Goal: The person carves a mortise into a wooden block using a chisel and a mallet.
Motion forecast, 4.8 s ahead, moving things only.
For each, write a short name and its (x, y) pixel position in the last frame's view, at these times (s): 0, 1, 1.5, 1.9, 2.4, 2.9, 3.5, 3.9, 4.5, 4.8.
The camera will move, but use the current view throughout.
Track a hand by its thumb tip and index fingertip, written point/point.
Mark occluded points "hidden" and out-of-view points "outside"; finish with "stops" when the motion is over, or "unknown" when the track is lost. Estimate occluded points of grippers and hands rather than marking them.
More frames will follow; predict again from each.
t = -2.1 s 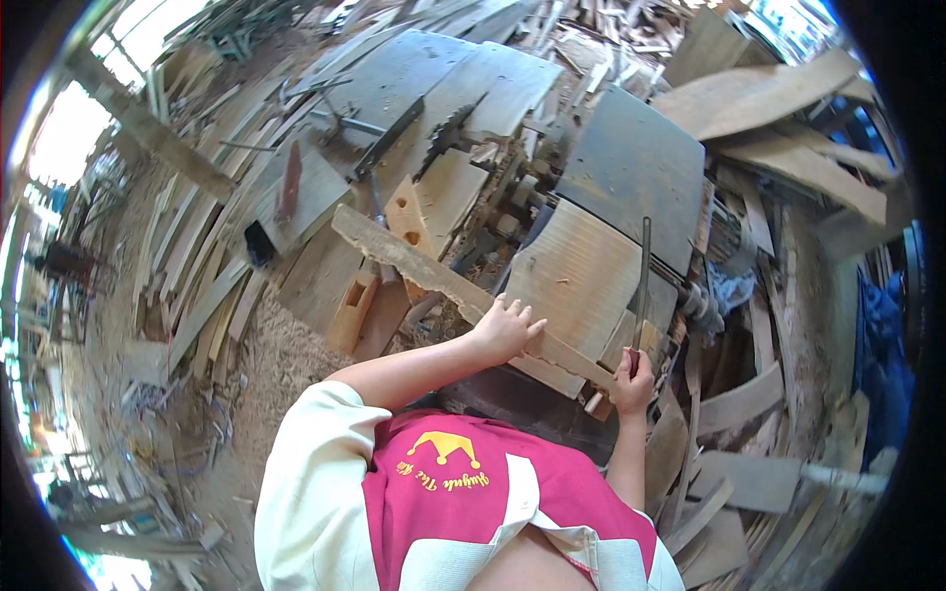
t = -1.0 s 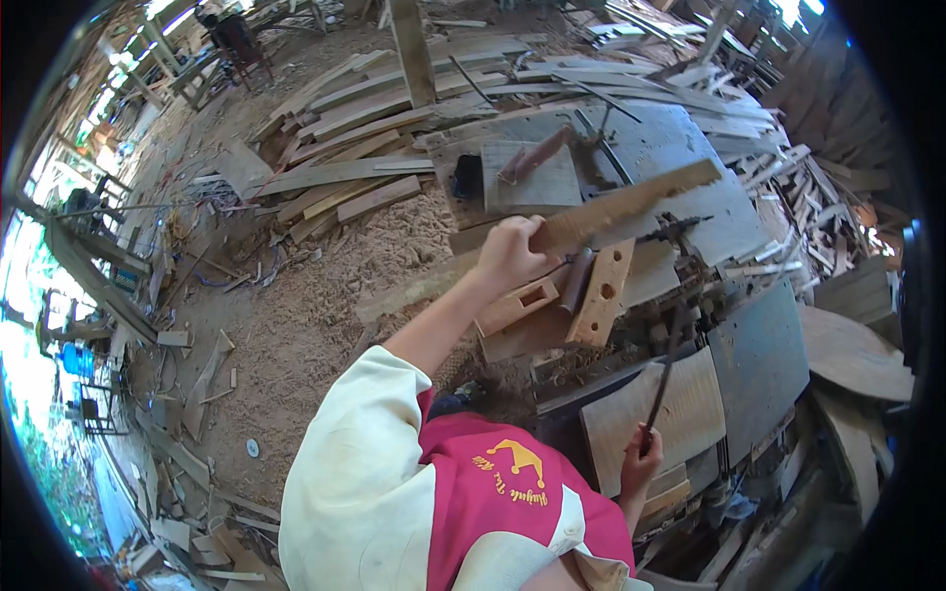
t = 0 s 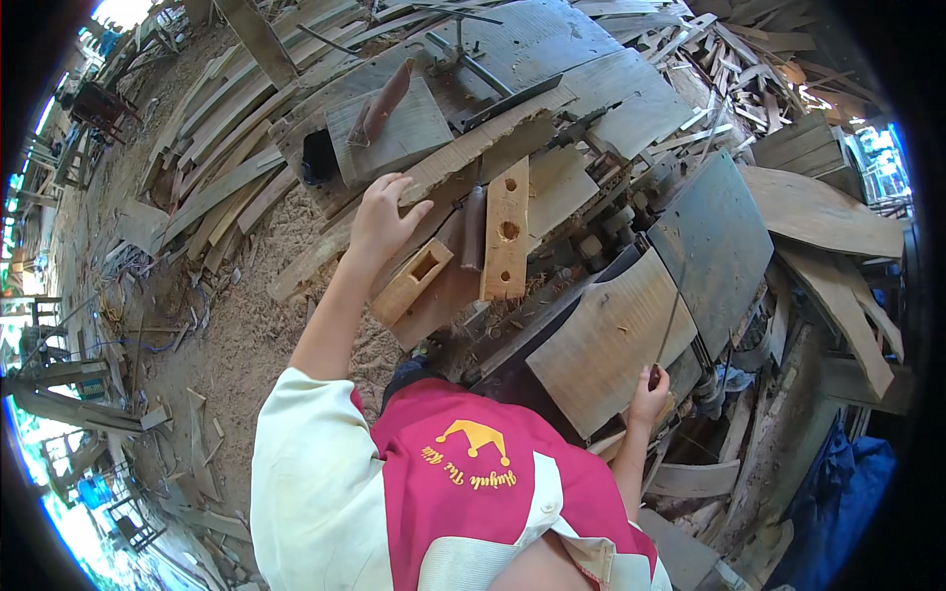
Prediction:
long rough-edged wooden plank: (418, 182) (431, 165) stops
metal file with reddish handle: (667, 328) (664, 356) stops
wooden block with rectangular mortise: (412, 282) (417, 262) (412, 257) (432, 280) (559, 315) (612, 369) (622, 368) stops
chisel with round wooden handle: (475, 222) (475, 211) (482, 206) (558, 308) (641, 447) (671, 468) (708, 442) (710, 419) (709, 399) (705, 393)
left hand: (430, 206)/(408, 179) (425, 277)/(402, 243) (427, 274)/(399, 243) (434, 299)/(416, 260) (541, 324)/(549, 279) (592, 370)/(613, 348) (601, 371)/(631, 350) (602, 372)/(629, 349) (610, 374)/(623, 347) (611, 373)/(625, 346)
right hand: (646, 367)/(653, 367) (467, 257)/(473, 232) (464, 258)/(475, 221) (590, 342)/(587, 317) (659, 469)/(670, 456) (685, 485)/(692, 477) (739, 450)/(732, 442) (736, 413)/(743, 409) (705, 376)/(724, 373) (700, 372)/(713, 373)

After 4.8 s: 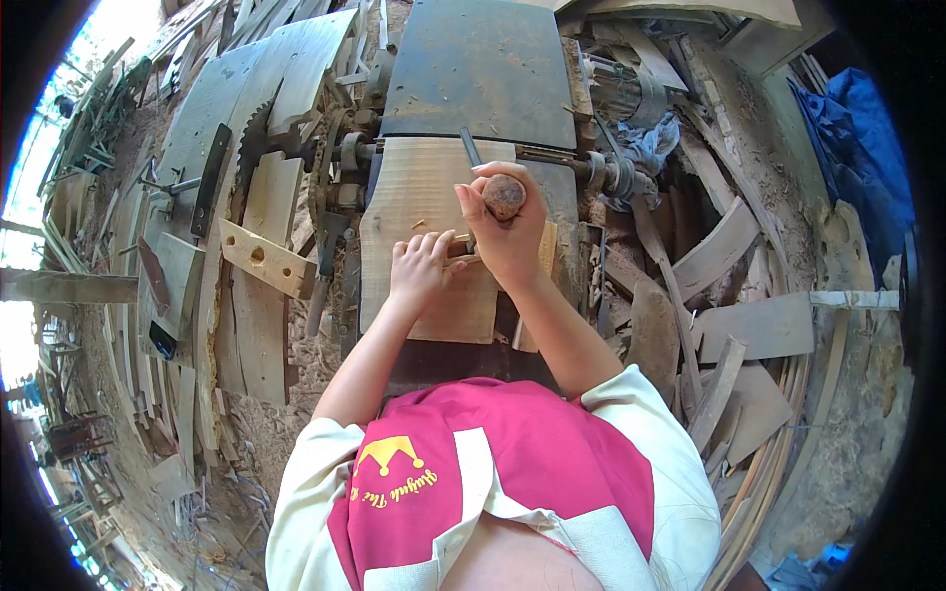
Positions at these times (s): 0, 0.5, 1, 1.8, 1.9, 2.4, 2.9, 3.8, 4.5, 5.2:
wooden block with rectangular mortise: (454, 248) (474, 281) stops
chisel with round wooden handle: (500, 199) (471, 202) (497, 195) (506, 179) (504, 177) (514, 197) (518, 196) (459, 181) (435, 196) (446, 179)
rectangular wooden mallet stick: (541, 281) (541, 281) (534, 283) (588, 228) (629, 236) (647, 234) (704, 235) (676, 253) (666, 251) (652, 245)
left hand: (461, 264)/(447, 231) (511, 231)/(509, 181) (539, 211)/(516, 200) (544, 192)/(522, 176) (538, 191)/(516, 178) (543, 210)/(521, 190) (547, 211)/(525, 188) (490, 182)/(477, 186) (449, 158)/(445, 179) (477, 174)/(451, 159)
right hand: (454, 191)/(478, 175) (546, 242)/(584, 181) (515, 317)/(548, 309) (615, 303)/(637, 269) (644, 306)/(664, 277) (657, 312)/(675, 279) (690, 300)/(704, 276) (668, 291)/(646, 284) (655, 289)/(636, 282) (641, 284)/(626, 275)

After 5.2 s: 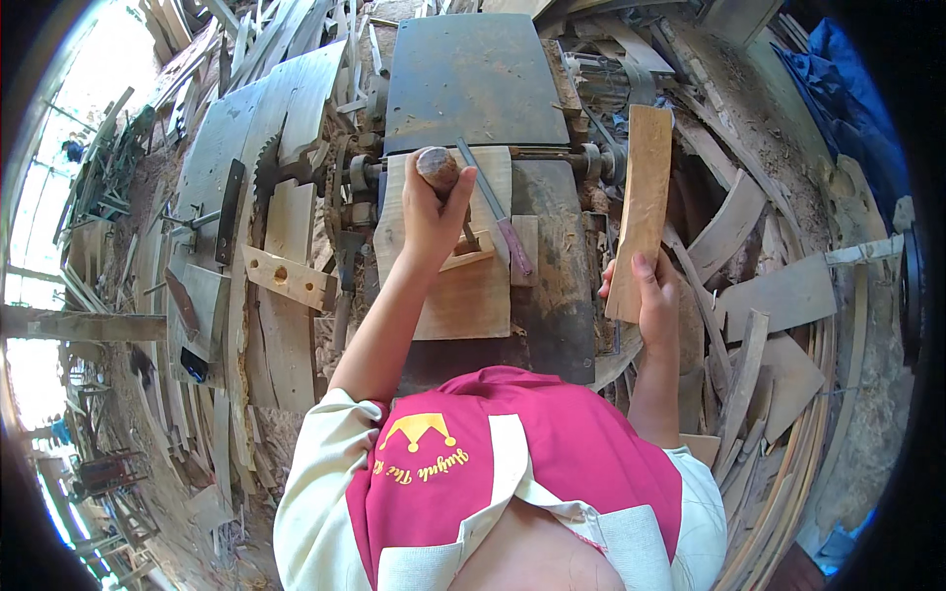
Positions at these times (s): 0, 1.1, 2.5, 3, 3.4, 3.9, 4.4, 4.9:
chisel with round wooden handle: (443, 180) (463, 187) (507, 186) (484, 179) (479, 186) (409, 211) (395, 220) (414, 217)
rectangular wooden mallet stick: (643, 213) (702, 178) (609, 169) (547, 214) (561, 241) (520, 265) stops
left hand: (470, 172)/(445, 162) (490, 185)/(458, 168) (520, 199)/(497, 169) (508, 191)/(486, 169) (500, 190)/(474, 169) (431, 193)/(415, 195) (393, 194)/(389, 199) (440, 201)/(425, 201)
right hand: (639, 252)/(626, 248) (689, 267)/(665, 227) (609, 266)/(617, 240) (593, 278)/(596, 258) (570, 282)/(574, 266) (524, 281)/(531, 274) stops

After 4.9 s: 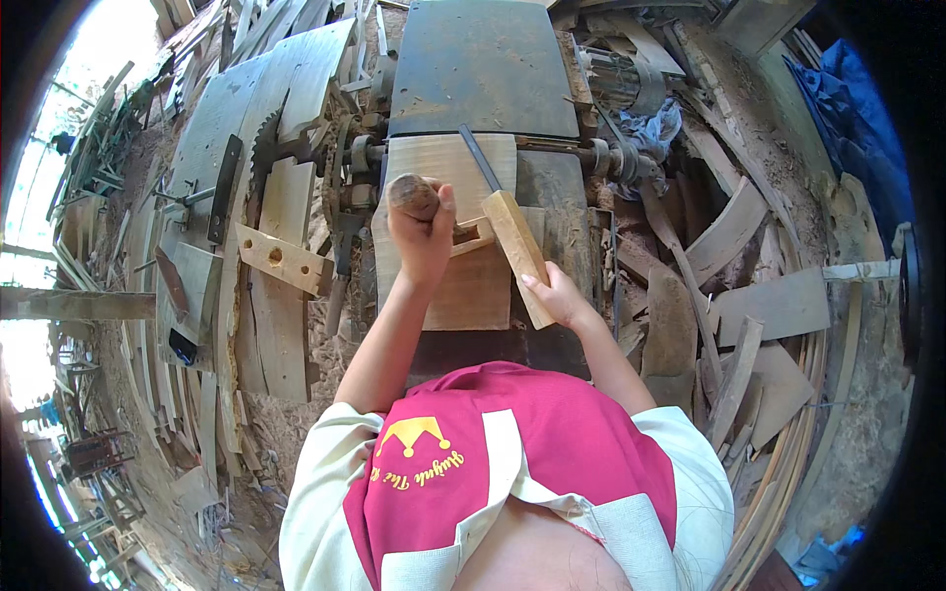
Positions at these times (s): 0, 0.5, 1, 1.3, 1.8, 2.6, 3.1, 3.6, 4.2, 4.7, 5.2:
chisel with round wooden handle: (420, 204) (465, 187) (485, 189) (490, 189) (489, 185) (458, 177) (427, 193) (386, 215) (439, 204) (420, 197) (421, 194)
rectangular wooden mallet stick: (519, 257) (660, 169) (713, 156) (766, 165) (544, 166) (564, 184) (485, 236) (481, 234) (487, 234) (487, 235) (539, 152)
left hand: (448, 189)/(433, 187) (493, 185)/(470, 177) (502, 190)/(477, 177) (513, 198)/(485, 179) (504, 189)/(481, 174) (482, 177)/(455, 170) (455, 188)/(438, 185) (402, 195)/(392, 199) (475, 204)/(451, 198) (452, 191)/(437, 198) (456, 190)/(433, 192)
right hand: (524, 277)/(532, 271) (636, 220)/(627, 205) (637, 240)/(640, 197) (692, 245)/(681, 202) (614, 253)/(624, 212) (568, 223)/(570, 211) (487, 263)/(514, 247) (488, 259)/(516, 242) (489, 261)/(516, 242) (490, 259)/(513, 246) (555, 215)/(557, 196)

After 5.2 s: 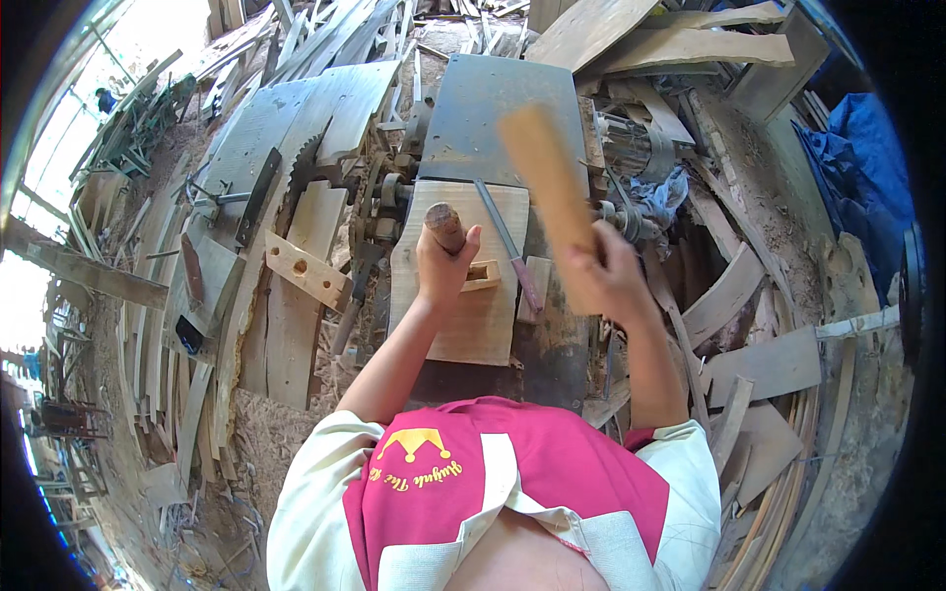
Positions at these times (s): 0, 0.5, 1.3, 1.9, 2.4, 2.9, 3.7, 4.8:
chisel with round wooden handle: (448, 230) (481, 232) (498, 234) (487, 232) (487, 221) (483, 226) (422, 229) (447, 204)
rectangular wooden mallet stick: (556, 204) (696, 209) (691, 232) (599, 234) (686, 216) (552, 265) (508, 289) (504, 292)
left hand: (479, 232)/(458, 231) (500, 236)/(479, 230) (513, 240)/(491, 226) (508, 240)/(485, 226) (502, 230)/(477, 221) (505, 233)/(481, 221) (445, 221)/(433, 225) (474, 208)/(449, 209)
right hand: (564, 257)/(567, 244) (624, 300)/(631, 275) (622, 298)/(617, 286) (595, 310)/(609, 286) (607, 289)/(607, 258) (563, 291)/(568, 285) (511, 305)/(514, 305) (509, 308)/(509, 308)

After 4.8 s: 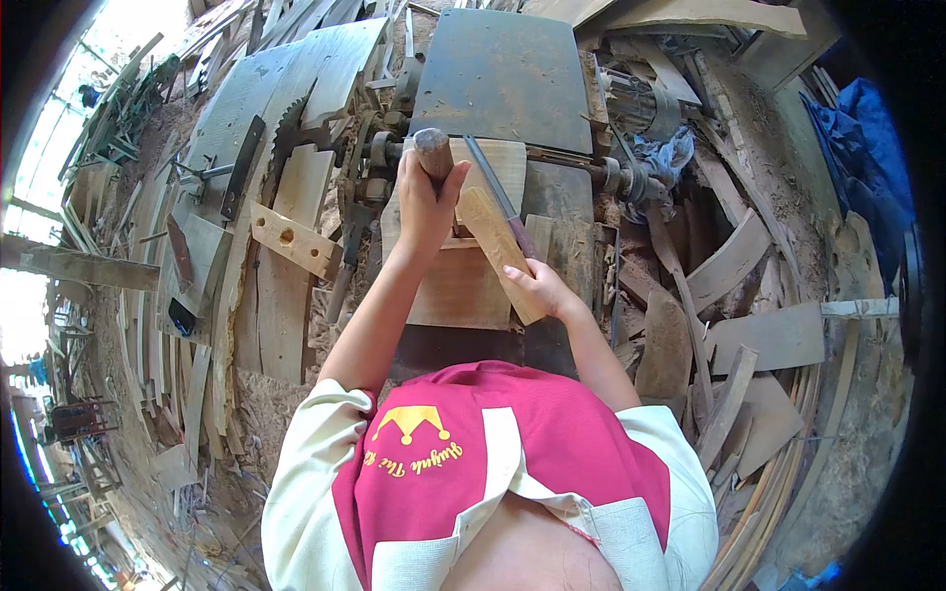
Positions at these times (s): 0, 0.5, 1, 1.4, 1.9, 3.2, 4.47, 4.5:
chisel with round wooden handle: (436, 163) (460, 161) (470, 156) (477, 165) (471, 172) (498, 182) (476, 177) (478, 174)
rectangular wooden mallet stick: (501, 253) (502, 250) (510, 255) (672, 148) (534, 184) (562, 162) (538, 173) (550, 179)
left hand: (466, 166)/(439, 168) (487, 174)/(450, 160) (493, 170)/(460, 164) (495, 179)/(465, 168) (495, 181)/(464, 166) (513, 198)/(486, 175) (493, 192)/(471, 172) (491, 194)/(469, 174)
right hand: (506, 270)/(507, 270) (507, 270)/(509, 272) (513, 286)/(521, 273) (596, 221)/(604, 201) (588, 246)/(606, 212) (596, 236)/(615, 196) (613, 226)/(609, 190) (608, 229)/(611, 196)

